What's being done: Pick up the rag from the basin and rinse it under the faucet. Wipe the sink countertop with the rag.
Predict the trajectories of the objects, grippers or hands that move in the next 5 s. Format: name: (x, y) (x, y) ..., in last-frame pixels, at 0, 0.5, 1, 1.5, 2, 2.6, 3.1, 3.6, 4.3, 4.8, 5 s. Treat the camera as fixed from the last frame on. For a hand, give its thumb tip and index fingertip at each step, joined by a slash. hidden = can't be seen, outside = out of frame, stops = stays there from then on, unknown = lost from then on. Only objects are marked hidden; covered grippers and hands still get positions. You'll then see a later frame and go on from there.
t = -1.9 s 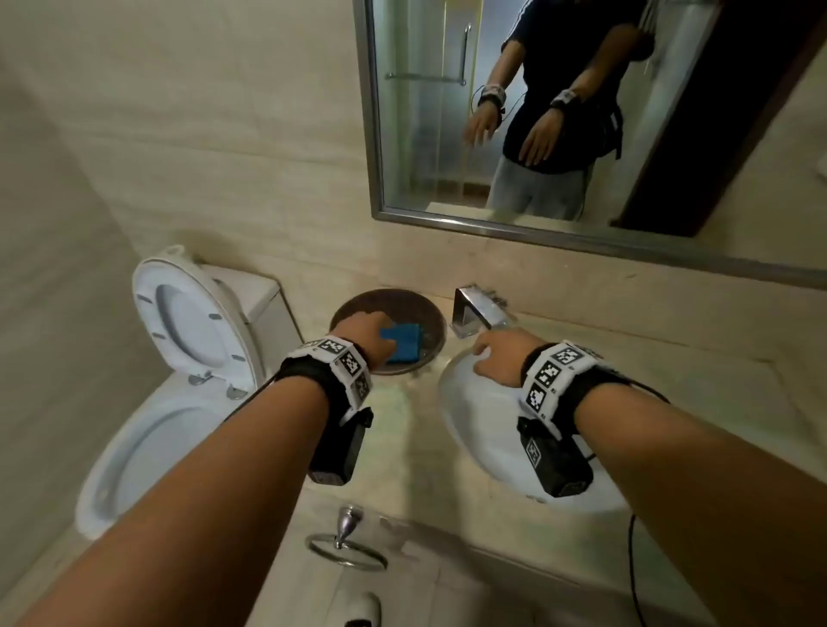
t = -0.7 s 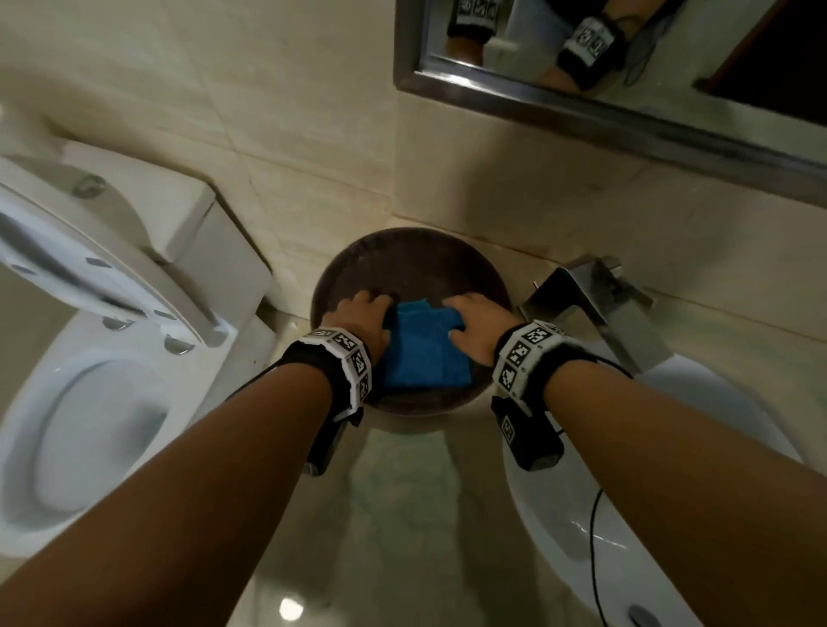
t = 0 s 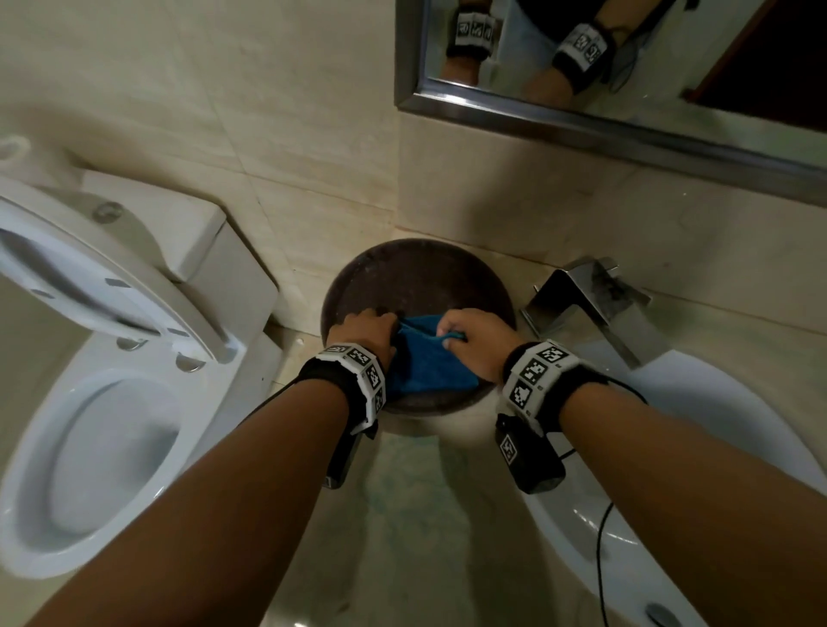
blue rag: (428, 356) (447, 351) (513, 415) (789, 548) outside outside outside (789, 397) (675, 342) (641, 327) (637, 329)
left hand: (398, 348)/(392, 326) (403, 331)/(397, 331) (456, 331)/(448, 349) (691, 519)/(674, 484) outside outside (821, 433)/(812, 397) (727, 392)/(704, 344) (633, 340)/(619, 298) (621, 331)/(603, 296) (634, 323)/(605, 291)
right hand: (445, 341)/(438, 339) (491, 328)/(482, 326) (671, 347)/(648, 345) outside outside outside outside outside (706, 332)/(691, 293) (656, 323)/(659, 300) (651, 313)/(656, 312)

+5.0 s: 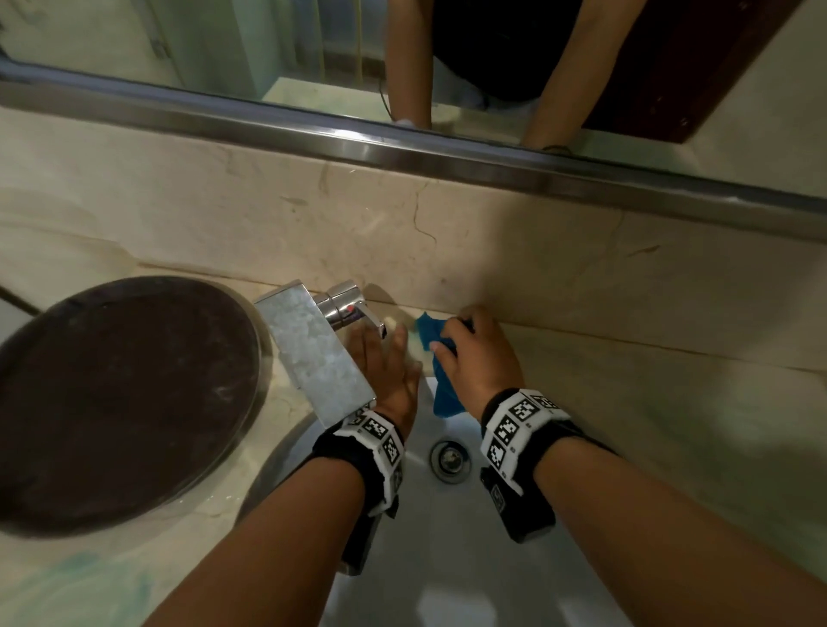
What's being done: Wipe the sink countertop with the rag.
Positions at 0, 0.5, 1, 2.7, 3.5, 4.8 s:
blue rag: (441, 359) (439, 354) (417, 355) (444, 366) (413, 350) (425, 354)
left hand: (419, 355)/(398, 318) (417, 371)/(403, 346) (410, 355)/(391, 316) (405, 359)/(398, 324) (414, 364)/(392, 351) (412, 355)/(388, 325)
right hand: (438, 340)/(450, 339) (444, 346)/(439, 319) (416, 342)/(407, 319) (459, 358)/(436, 337) (424, 340)/(409, 309) (432, 340)/(413, 315)

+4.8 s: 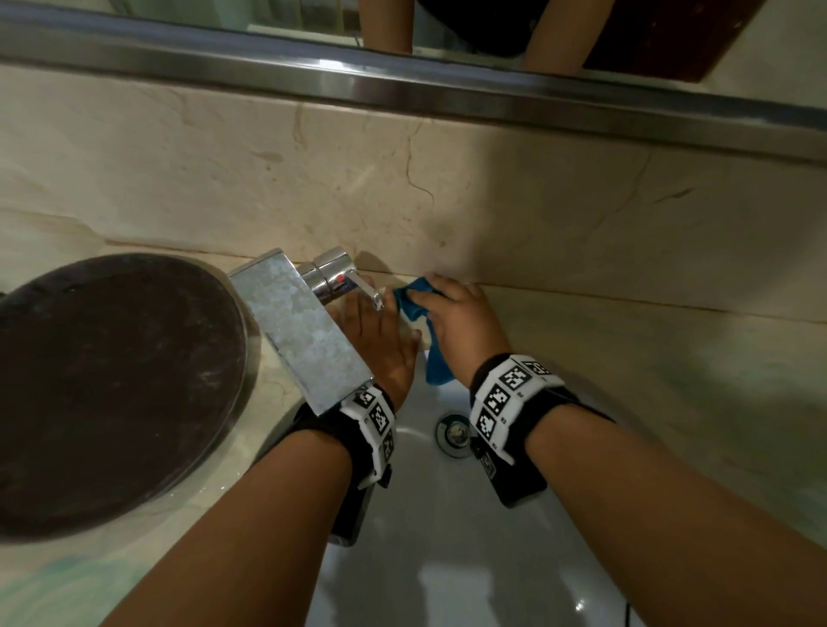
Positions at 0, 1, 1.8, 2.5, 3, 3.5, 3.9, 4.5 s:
blue rag: (426, 326) (500, 347) (467, 337) (461, 333) (484, 336) (539, 358) (507, 333) (505, 331)
left hand: (413, 328)/(385, 297) (461, 327)/(434, 278) stops
right hand: (434, 311)/(412, 285) (518, 316)/(495, 290) (476, 310)/(459, 287) (473, 314)/(449, 291) (499, 323)/(480, 294) (569, 326)/(547, 294) (517, 325)/(507, 289) (517, 314)/(499, 287)

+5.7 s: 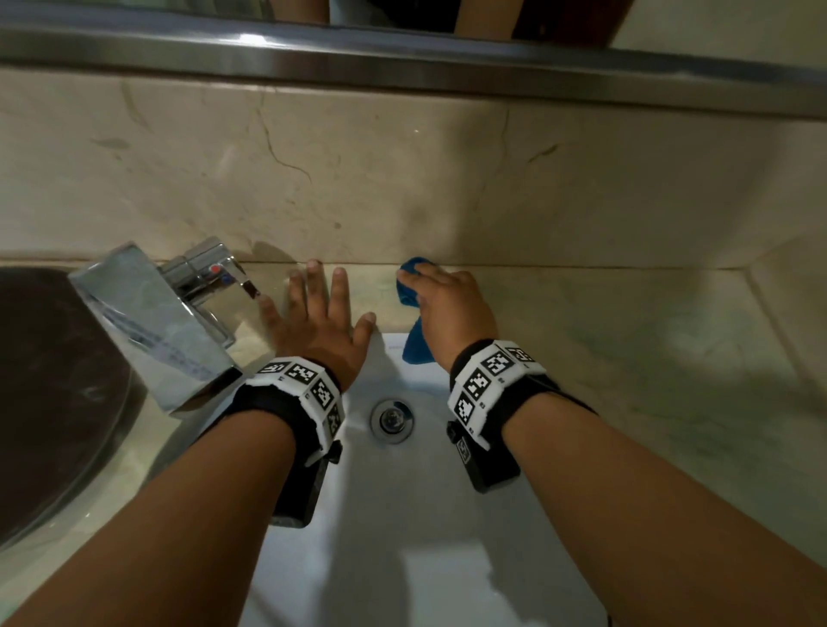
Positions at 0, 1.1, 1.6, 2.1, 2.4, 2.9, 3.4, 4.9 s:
blue rag: (415, 310) (489, 333) (506, 328) (512, 330) (509, 307) (514, 318) (526, 346) (508, 304)
left hand: (368, 309)/(335, 265) (440, 318)/(428, 271) stops
right hand: (433, 295)/(402, 262) (491, 328)/(484, 278) (519, 315)/(524, 279) (518, 346)/(504, 303) (517, 316)/(513, 276) (530, 333)/(531, 291) (550, 334)/(524, 312) (508, 327)/(500, 282)

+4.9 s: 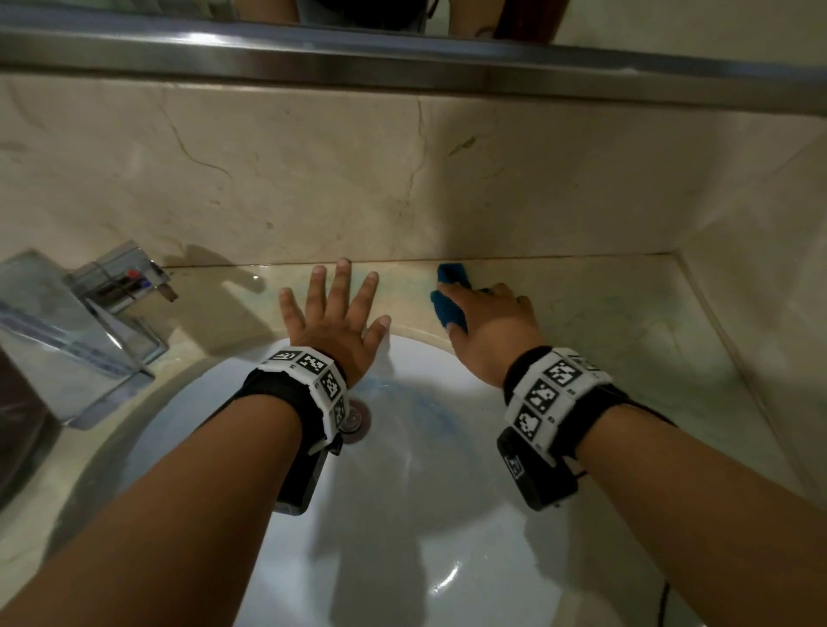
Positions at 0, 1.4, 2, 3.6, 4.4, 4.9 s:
blue rag: (450, 297) (406, 290) (518, 320) (420, 272) (387, 278) (504, 297)
left hand: (384, 313)/(370, 268) (384, 313)/(370, 268) (473, 317)/(463, 273) (312, 317)/(278, 268) (319, 323)/(275, 270) (388, 313)/(360, 261)
right hand: (450, 319)/(441, 276) (419, 305)/(393, 283) (529, 341)/(498, 311) (432, 292)/(407, 263) (405, 297)/(379, 271) (514, 342)/(492, 295)

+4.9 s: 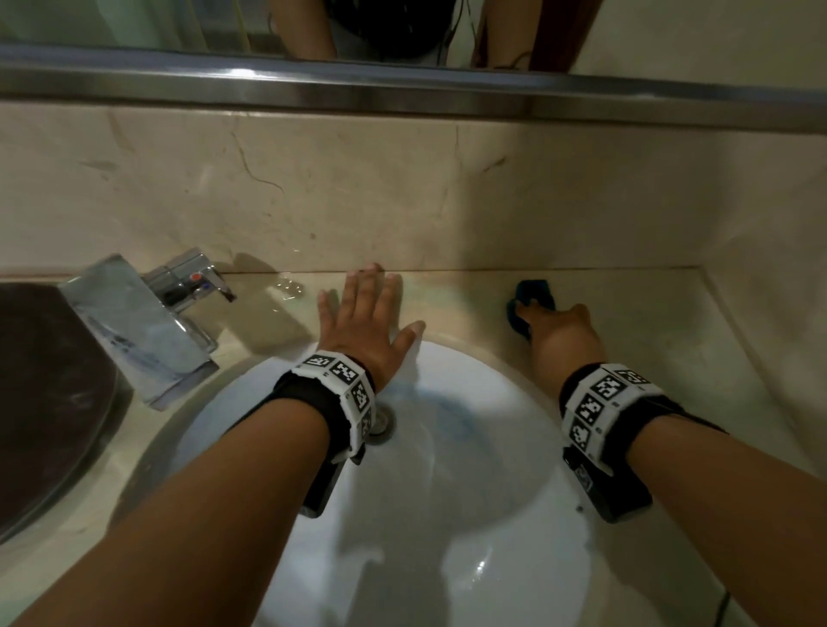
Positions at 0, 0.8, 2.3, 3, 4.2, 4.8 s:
blue rag: (529, 306) (504, 310) (562, 293) (538, 360) (550, 327) (563, 299)
left hand: (419, 319)/(393, 270) (475, 329)/(461, 283) (474, 328)/(462, 284) (476, 329)/(460, 284) (551, 350)/(524, 293) (561, 376)/(525, 294)
right hand: (538, 350)/(516, 304) (523, 336)/(489, 312) (574, 321)/(558, 286) (570, 382)/(530, 357) (577, 353)/(539, 329) (549, 324)/(591, 298)

